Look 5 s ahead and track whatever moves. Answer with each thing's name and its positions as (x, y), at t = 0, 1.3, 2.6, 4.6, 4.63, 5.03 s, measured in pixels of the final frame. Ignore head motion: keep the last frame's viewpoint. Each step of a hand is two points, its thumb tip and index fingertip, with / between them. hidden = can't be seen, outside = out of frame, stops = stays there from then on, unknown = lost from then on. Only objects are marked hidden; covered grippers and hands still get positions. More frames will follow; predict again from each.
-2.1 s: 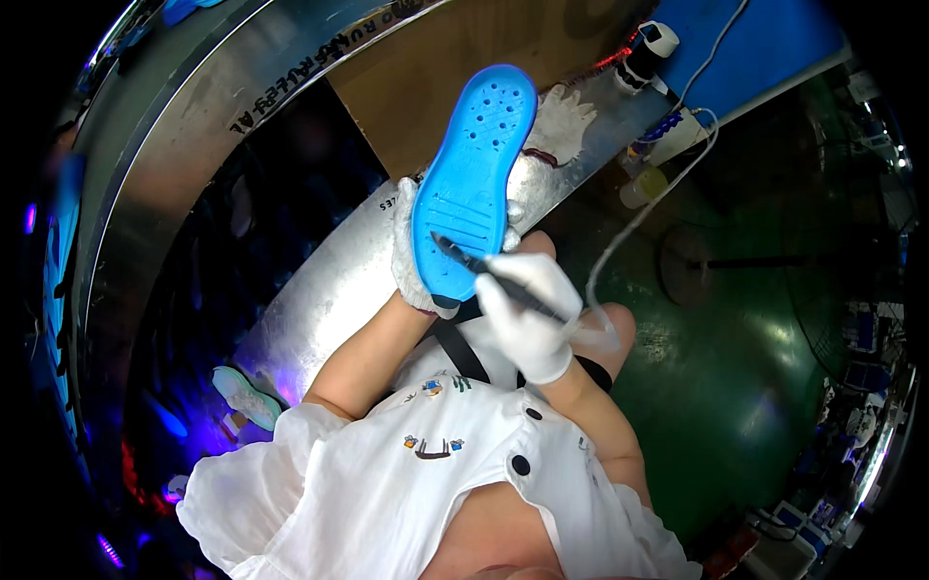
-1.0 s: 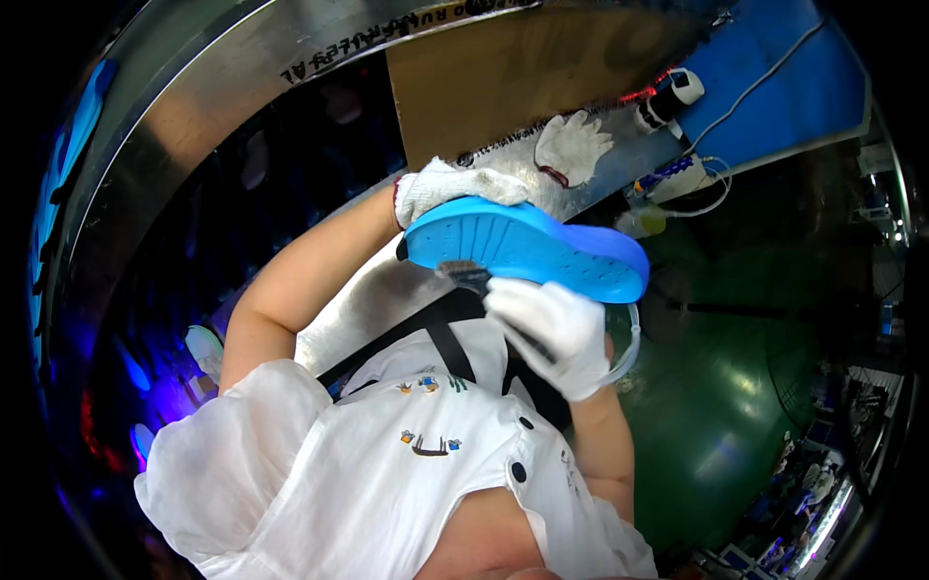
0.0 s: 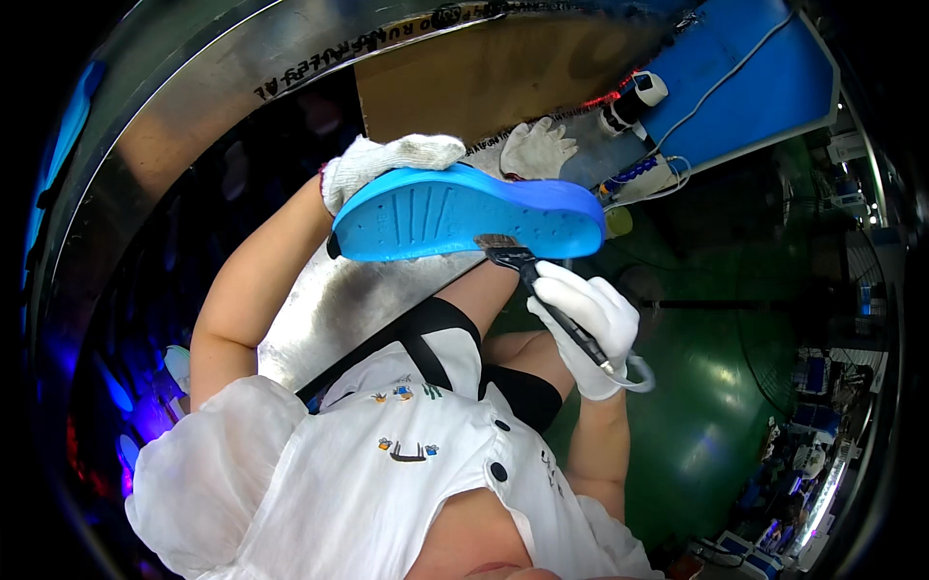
black brush with feed tube: (549, 297) (566, 321) (528, 268) (466, 346) (471, 328) (481, 347)
blue shoe sole: (466, 216) (331, 18) outside stops
blue shoe sole: hidden hidden (456, 240) (499, 263) (502, 264) (494, 269)
left hand: (442, 149)/(454, 158) (195, 62)/(392, 6) (447, 309)/(439, 294) (447, 206)/(480, 233) (452, 207)/(483, 233) (468, 215)/(488, 224)
right hand: (524, 317)/(533, 300) (535, 332)/(554, 308) (524, 262)/(524, 257) (456, 340)/(452, 322) (457, 336)/(455, 316) (484, 354)/(474, 331)

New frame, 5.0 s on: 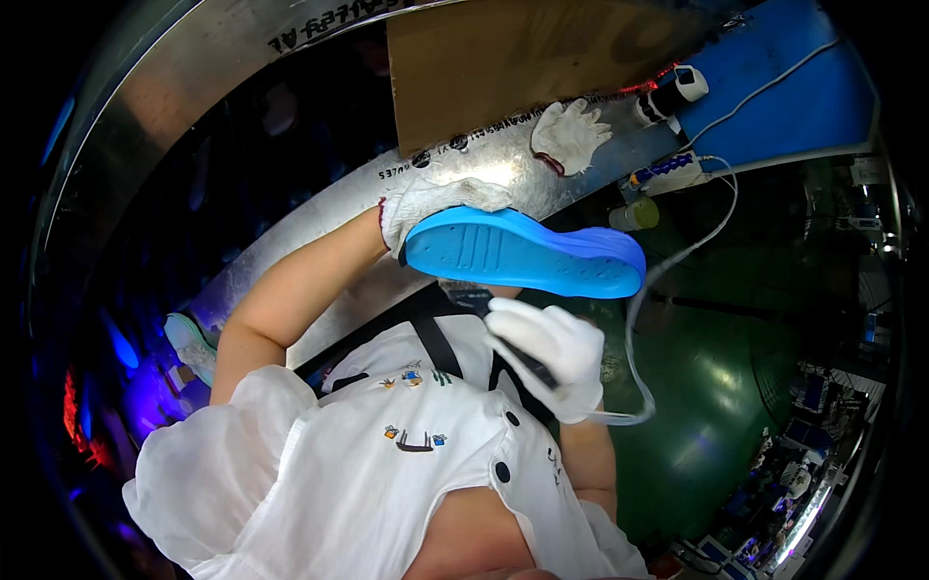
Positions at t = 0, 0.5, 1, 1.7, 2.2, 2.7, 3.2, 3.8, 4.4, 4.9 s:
black brush with feed tube: (505, 338) (520, 334) (565, 320) (546, 317) (572, 269) (530, 217) (502, 276) (488, 296) (465, 332) (479, 342)
blue shoe sole: (523, 254) (514, 234) (503, 208) hidden hidden hidden hidden hidden hidden hidden
blue shoe sole: hidden hidden hidden hidden (121, 121) (457, 220) (458, 214) (469, 207) (498, 237) (503, 261)
left hand: (504, 194)/(521, 205) (488, 178)/(492, 183) (457, 133)/(481, 161) unknown
right hand: (507, 344)/(500, 320) (521, 338)/(514, 320) (549, 319)/(555, 302) (514, 321)/(531, 302) (562, 274)/(569, 256) (523, 213)/(525, 210) (475, 271)/(483, 258) (470, 290)/(475, 270) (473, 345)/(458, 332) (474, 340)/(473, 317)

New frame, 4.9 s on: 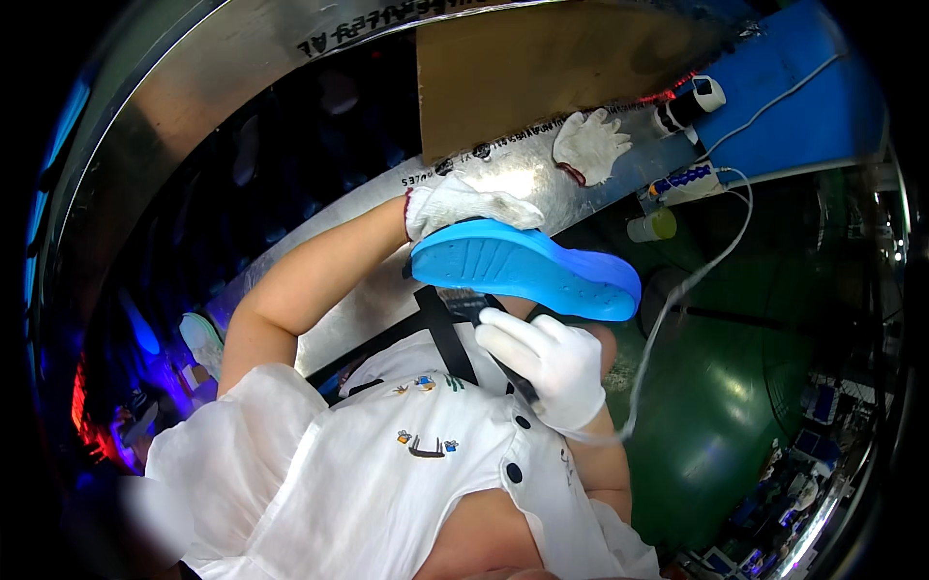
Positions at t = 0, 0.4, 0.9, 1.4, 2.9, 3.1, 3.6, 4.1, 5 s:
black brush with feed tube: (501, 351) (531, 318) (554, 320) (572, 354) (550, 235) (521, 207) (489, 299) (518, 287) (511, 305)
blue shoe sole: (523, 270) (519, 254) (510, 230) (431, 153) outside stops
blue shoe sole: hidden hidden hidden hidden (484, 221) (485, 204) (514, 209) (519, 201) (533, 216)
left hand: (512, 221)/(523, 228) (500, 226)/(541, 208) (494, 195)/(516, 177) (288, 93)/(449, 126) (450, 253)/(452, 235) (441, 203)/(490, 230) (450, 218)/(511, 233) (446, 201)/(528, 225) (459, 185)/(531, 215)
right hand: (496, 348)/(496, 326) (532, 329)/(528, 307) (545, 329)/(552, 306) (541, 360)/(561, 349) (543, 230)/(546, 229) (503, 206)/(511, 208) (481, 289)/(485, 275) (502, 292)/(514, 273) (506, 321)/(507, 306)

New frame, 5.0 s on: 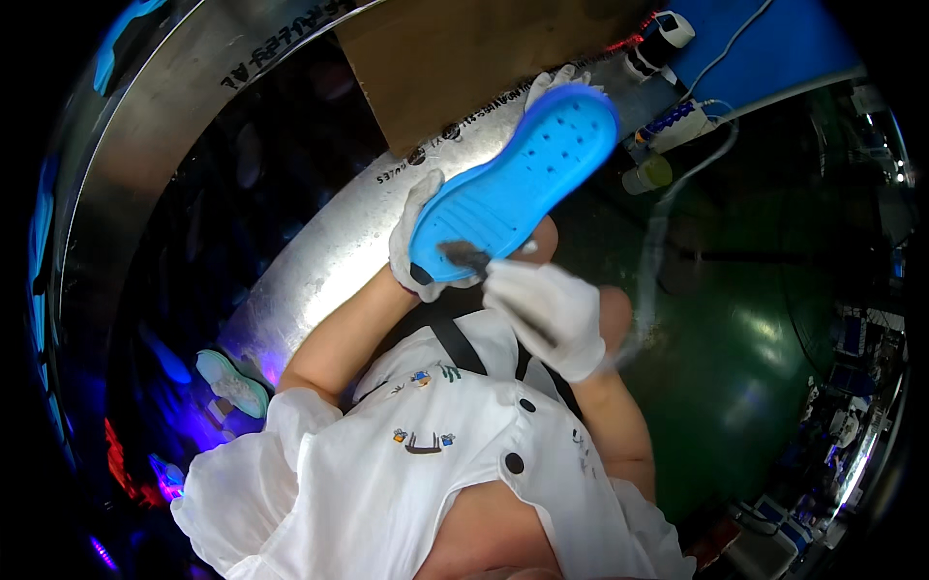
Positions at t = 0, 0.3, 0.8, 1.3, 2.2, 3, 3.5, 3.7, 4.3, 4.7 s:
black brush with feed tube: (501, 286) (483, 313) (517, 303) (526, 304) (505, 273) (548, 299) (595, 262) (553, 224) (520, 257) (512, 244)
blue shoe sole: (511, 188) (528, 233) (521, 232) (508, 213) (499, 169) hidden hidden hidden hidden hidden
blue shoe sole: hidden hidden hidden hidden hidden hidden (385, 148) (460, 204) (480, 209) (488, 207)
left hand: (430, 172)/(511, 189) (465, 182)/(499, 203) (455, 201)/(454, 183) (471, 157)/(489, 159) (445, 171)/(503, 164) (49, 240)/(47, 235) (428, 282)/(414, 280) (453, 281)/(443, 266) (424, 204)/(489, 209) (411, 208)/(496, 213)
right hand: (498, 303)/(496, 287) (485, 330)/(477, 309) (524, 325)/(507, 286) (541, 322)/(522, 290) (500, 279)/(492, 258) (527, 306)/(536, 279) (584, 260)/(592, 244) (545, 220)/(548, 212) (493, 257)/(502, 241) (500, 250)/(502, 229)

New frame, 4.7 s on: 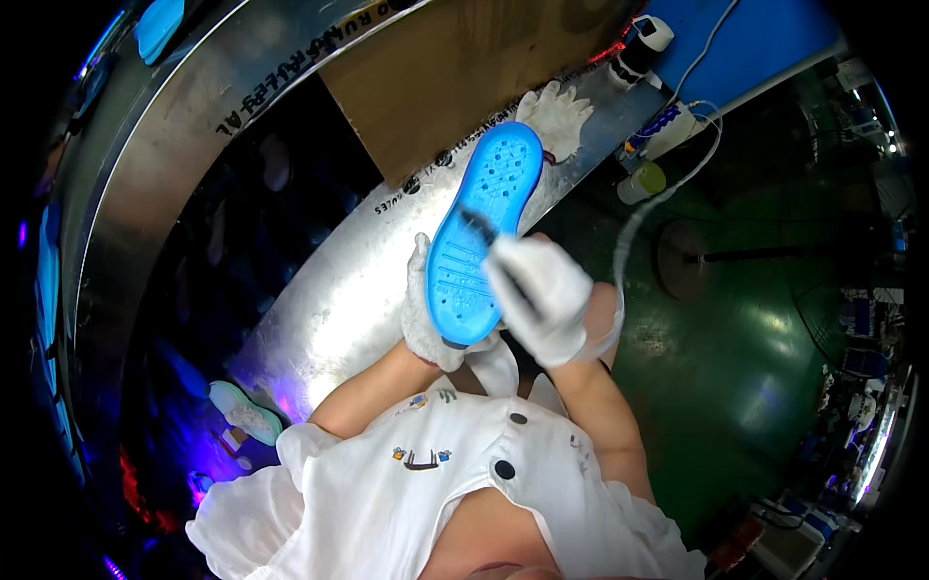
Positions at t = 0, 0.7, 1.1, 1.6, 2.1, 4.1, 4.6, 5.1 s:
black brush with feed tube: (505, 268) (458, 330) (486, 296) (486, 298) (502, 310) (511, 326) (517, 313) (572, 272)
blue shoe sole: (482, 232) (472, 213) (469, 207) (474, 203) (514, 251) (106, 104) stops
blue shoe sole: hidden hidden hidden hidden hidden (53, 245) (53, 245) (460, 232)
left hand: (408, 238)/(490, 237) (403, 224)/(495, 222) (387, 214)/(481, 205) (389, 204)/(483, 193) (438, 189)/(486, 218) (68, 257)/(127, 152) (76, 302)/(70, 290) (465, 307)/(451, 296)
right hand: (494, 275)/(494, 255) (453, 333)/(452, 315) (479, 299)/(487, 285) (474, 298)/(481, 278) (487, 326)/(485, 303) (497, 335)/(495, 315) (499, 317)/(503, 301) (567, 272)/(572, 262)

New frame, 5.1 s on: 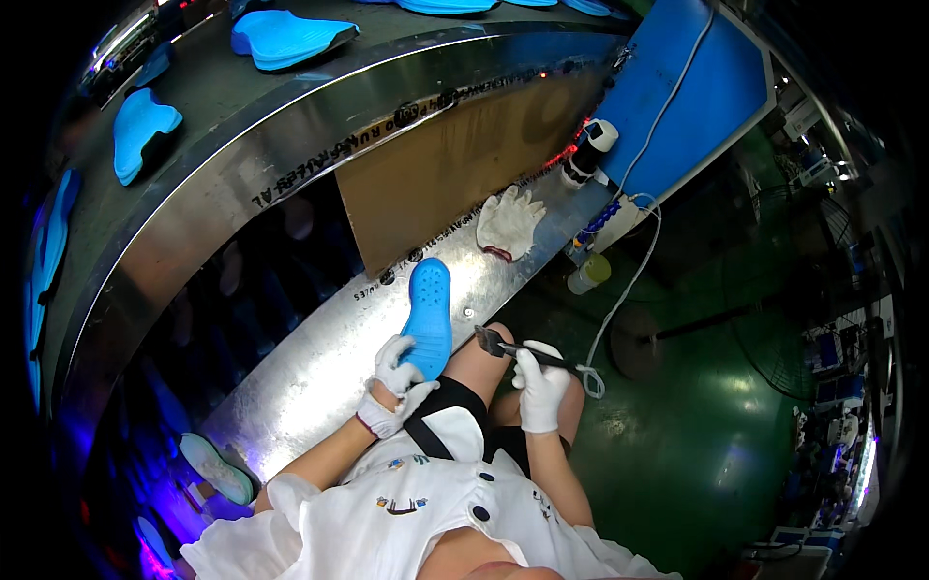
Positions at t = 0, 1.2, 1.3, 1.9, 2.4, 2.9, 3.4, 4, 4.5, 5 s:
black brush with feed tube: (525, 352) (435, 395) (460, 383) (472, 371) (459, 395) (484, 385) (505, 372) (516, 376) (495, 389) (499, 376)
blue shoe sole: (427, 319) (438, 294) (440, 293) (468, 306) (475, 347) (471, 336) (456, 322) (446, 306) (402, 304) (99, 126)
left hand: (430, 386)/(418, 376) (394, 307)/(472, 320) (393, 306)/(470, 318) (404, 285)/(465, 305) (443, 301)/(464, 306) (448, 304)/(462, 303) (423, 297)/(440, 293) (403, 272)/(435, 280) (336, 305)/(405, 290) (97, 186)/(86, 163)
right hand: (520, 352)/(525, 344) (438, 391)/(433, 375) (450, 373)/(451, 357) (448, 394)/(451, 377) (449, 414)/(439, 395) (474, 400)/(467, 385) (494, 393)/(487, 377) (506, 380)/(505, 362) (478, 396)/(482, 374) (476, 388)/(482, 366)

